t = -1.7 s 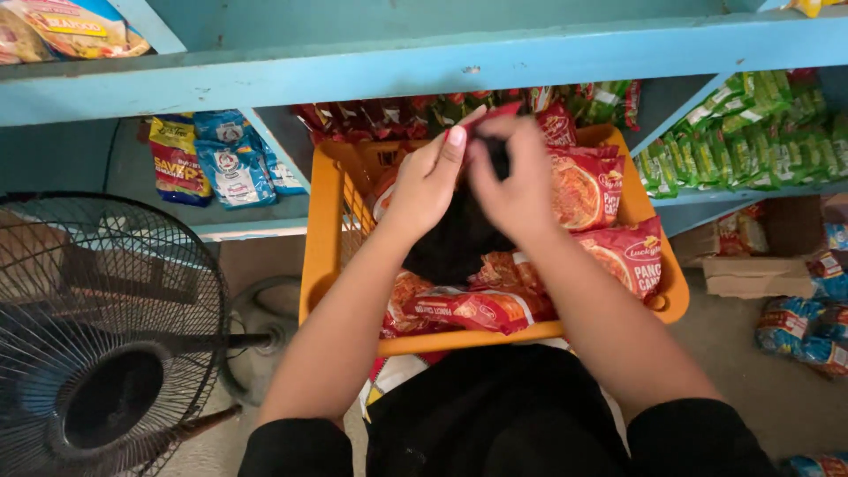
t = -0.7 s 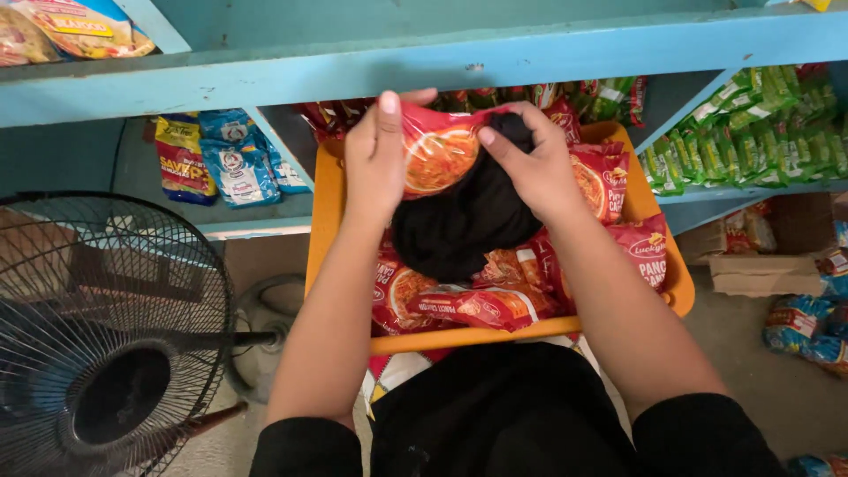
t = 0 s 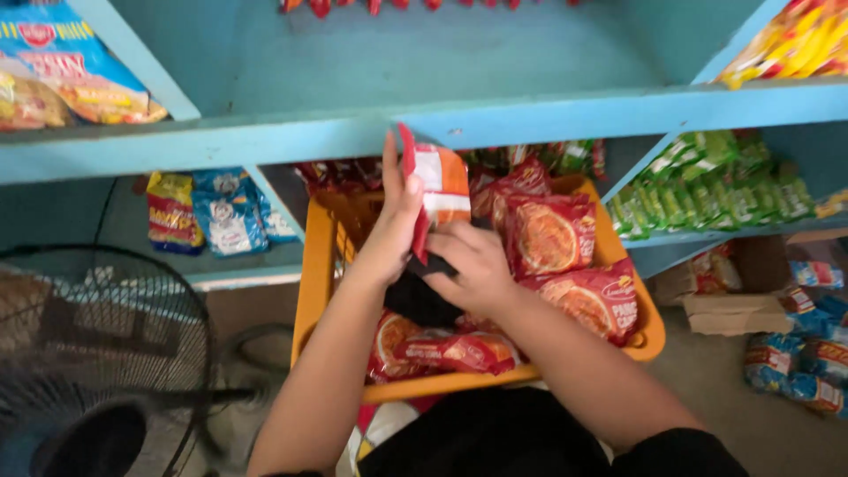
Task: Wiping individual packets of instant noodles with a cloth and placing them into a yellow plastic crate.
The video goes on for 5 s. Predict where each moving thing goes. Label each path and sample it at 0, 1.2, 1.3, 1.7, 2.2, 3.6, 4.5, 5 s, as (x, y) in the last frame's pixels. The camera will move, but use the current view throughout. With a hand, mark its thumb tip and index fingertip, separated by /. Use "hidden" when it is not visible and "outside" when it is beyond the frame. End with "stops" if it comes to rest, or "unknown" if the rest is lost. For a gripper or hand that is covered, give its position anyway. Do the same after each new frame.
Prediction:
red Pancit Canton noodle packet: (437, 188) (469, 160) (467, 164) (468, 160) (473, 175) (376, 154) (450, 219) (441, 206)
black cloth: (427, 289) (453, 263) (444, 270) (448, 266) (442, 273) (484, 233) (462, 266) (448, 274)
left hand: (414, 170)/(387, 132) (439, 189)/(462, 155) (435, 188)/(458, 158) (441, 189)/(460, 151) (428, 186)/(457, 155) (263, 175)/(303, 117) (430, 186)/(481, 191) (472, 234)/(454, 168)
right hand: (417, 267)/(421, 243) (462, 195)/(479, 180) (444, 214)/(457, 200) (457, 192)/(466, 181) (436, 215)/(439, 197) (600, 152)/(599, 150) (476, 189)/(482, 176) (456, 206)/(455, 189)

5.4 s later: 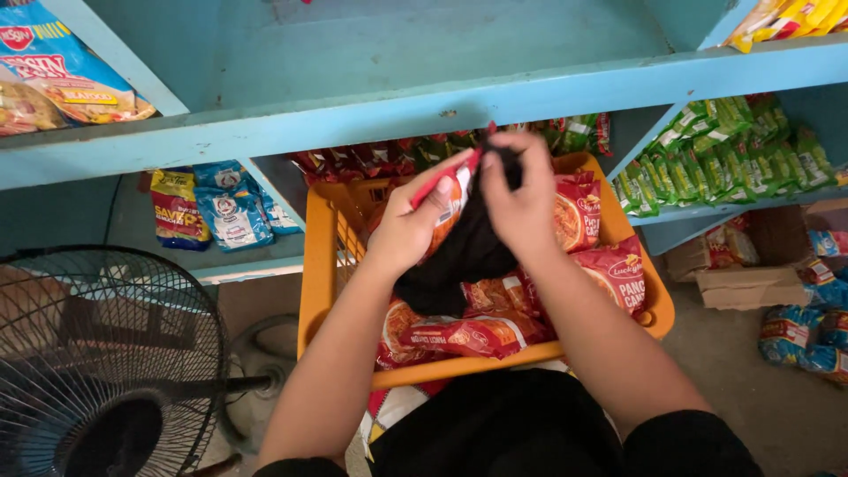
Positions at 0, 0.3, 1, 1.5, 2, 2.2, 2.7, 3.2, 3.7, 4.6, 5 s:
red Pancit Canton noodle packet: (450, 196) (447, 191) (439, 194) (439, 204) (445, 182) (462, 178) (449, 177) (452, 171) (428, 137) (429, 137) (437, 207)
black cloth: (464, 249) (466, 248) (471, 245) (448, 262) (454, 252) (471, 244) (471, 245) (467, 251) (439, 262) (468, 239) (497, 243)
left hand: (451, 185)/(467, 158) (439, 175)/(455, 152) (417, 164)/(439, 145) (456, 238)/(441, 160) (458, 185)/(457, 175) (450, 184)/(458, 188) (421, 165)/(450, 175) (428, 159)/(455, 181) (348, 152)/(402, 136) (376, 155)/(403, 136) (434, 201)/(434, 166)
right hand: (492, 156)/(493, 139) (492, 152)/(492, 135) (475, 158)/(479, 140) (465, 200)/(461, 180) (463, 168)/(470, 159) (506, 132)/(510, 130) (514, 131)/(514, 127) (497, 145)/(498, 146) (448, 198)/(453, 206) (507, 143)/(498, 125) (479, 178)/(483, 153)

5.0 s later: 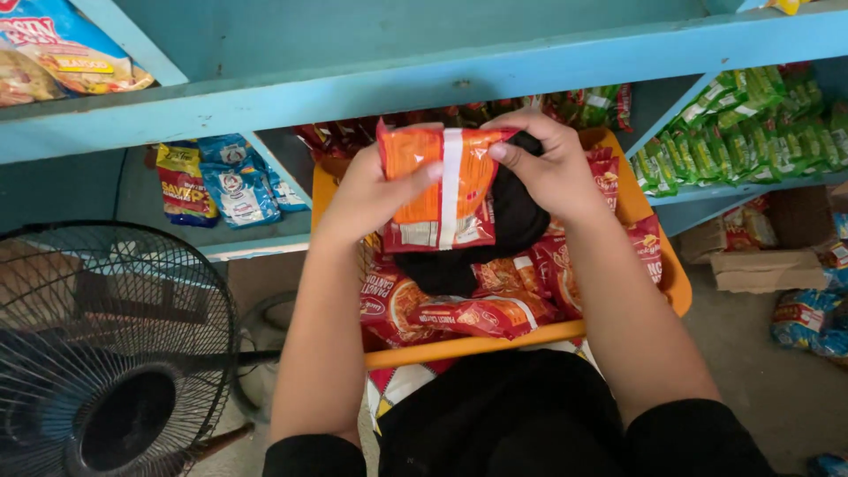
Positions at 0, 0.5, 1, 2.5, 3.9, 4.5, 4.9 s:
red Pancit Canton noodle packet: (440, 186) (452, 146) (441, 173) (449, 148) (446, 172) (444, 178) (434, 172)
black cloth: (504, 223) (487, 205) (470, 225) (442, 242) (458, 233) (467, 227) (464, 228)
left hand: (436, 179)/(436, 142) (461, 164)/(451, 122) (411, 128)/(432, 145) (405, 117)/(458, 132) (433, 146)/(452, 97) (436, 140)/(453, 116) (395, 130)/(427, 102)
right hand: (485, 154)/(488, 127) (571, 101)/(577, 105) (472, 136)/(464, 101) (428, 190)/(425, 164) (465, 151)/(460, 125) (479, 130)/(482, 104) (478, 139)/(479, 114)

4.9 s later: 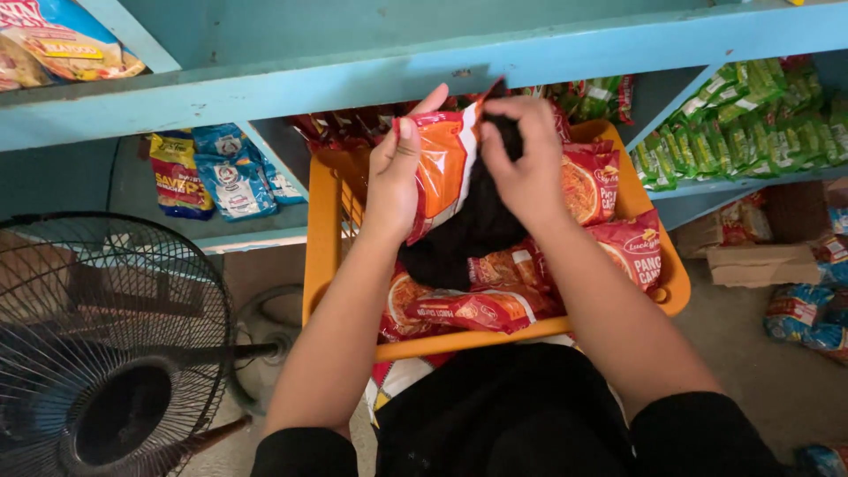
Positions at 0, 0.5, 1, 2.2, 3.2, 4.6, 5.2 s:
red Pancit Canton noodle packet: (444, 166) (444, 158) (453, 166) (454, 179) (448, 178) (452, 160) (461, 128)
black cloth: (472, 223) (480, 216) (477, 219) (466, 232) (462, 232) (475, 224) (449, 242)
left hand: (407, 121)/(439, 94) (394, 119)/(435, 99) (426, 132)/(448, 121) (454, 146)/(470, 145) (446, 143)/(464, 151) (435, 132)/(450, 169) (436, 133)/(455, 151)
right hand: (488, 133)/(491, 108) (501, 126)/(535, 71) (506, 128)/(518, 90) (474, 152)/(474, 143) (467, 158)/(466, 147) (487, 133)/(494, 115) (444, 178)/(446, 166)

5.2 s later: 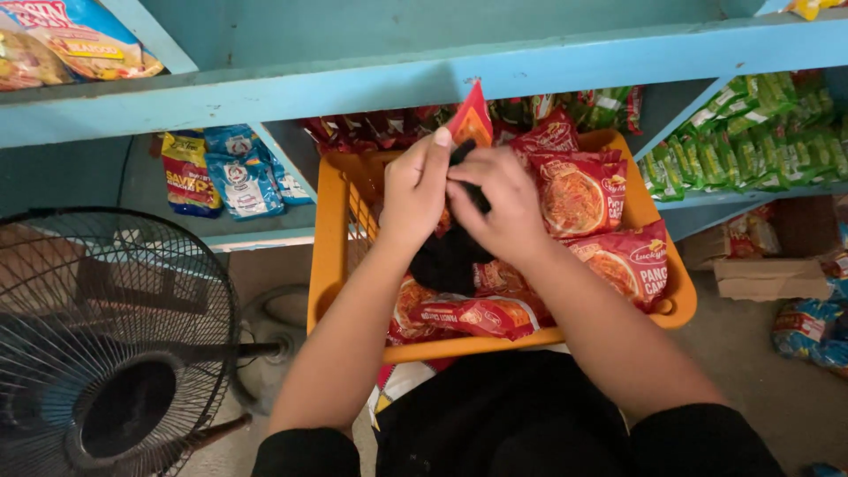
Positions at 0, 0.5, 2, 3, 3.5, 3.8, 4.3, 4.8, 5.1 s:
red Pancit Canton noodle packet: (466, 133) (463, 160) (398, 97) (416, 99) (422, 98) (423, 90) (435, 98) (440, 97) (445, 103)
black cloth: (453, 245) (460, 239) (456, 226) (459, 228) (476, 217) (450, 238) (442, 250) (442, 244) (475, 224)
left hand: (442, 137)/(460, 155) (454, 144)/(469, 177) (397, 134)/(390, 103) (404, 123)/(415, 109) (433, 140)/(427, 114) (439, 152)/(423, 119) (428, 135)/(436, 110) (435, 138)/(435, 112) (445, 137)/(448, 109)
right hand: (449, 182)/(451, 170) (467, 168)/(468, 158) (447, 187)/(458, 150) (473, 165)/(476, 158) (520, 123)/(534, 109) (453, 187)/(458, 154) (434, 207)/(427, 178) (431, 209)/(429, 175) (512, 136)/(527, 110)

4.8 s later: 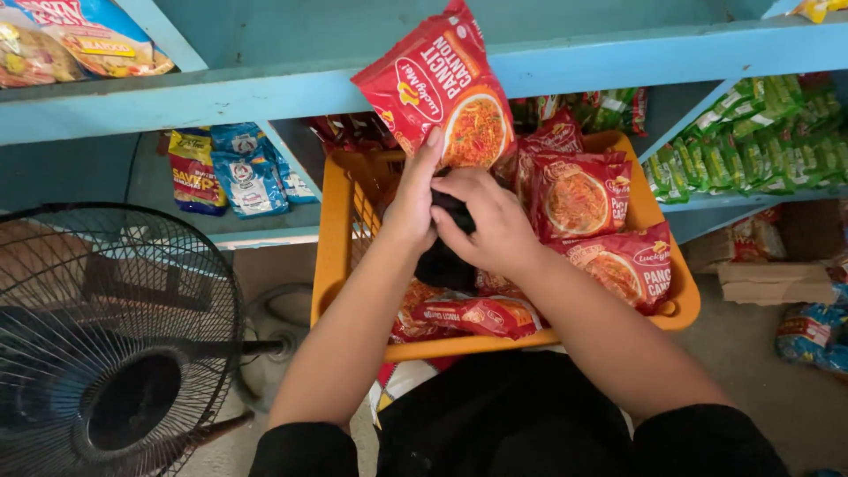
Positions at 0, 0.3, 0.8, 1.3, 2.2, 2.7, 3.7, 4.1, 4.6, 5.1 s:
red Pancit Canton noodle packet: (444, 98) (449, 104) (453, 109) (471, 111) (484, 138) (482, 135) (469, 155) (460, 157) stops
black cloth: (445, 245) (478, 225) (481, 219) (456, 241) (455, 240) (463, 235) (478, 225) stops
left hand: (439, 138)/(439, 113) (448, 138)/(452, 110) (459, 159)/(448, 129) (475, 173)/(471, 132) (482, 158)/(493, 115) (463, 158)/(483, 154) (483, 163)/(481, 183) (417, 137)/(450, 172) (431, 136)/(464, 177) (414, 127)/(461, 163)
right hand: (434, 210)/(433, 176) (517, 137)/(531, 111) (521, 129)/(549, 98) (464, 186)/(475, 159) (465, 182)/(473, 153) (473, 172)/(488, 132) (498, 138)/(512, 105) (491, 148)/(500, 125) (499, 141)/(509, 117) (508, 132)/(517, 111)

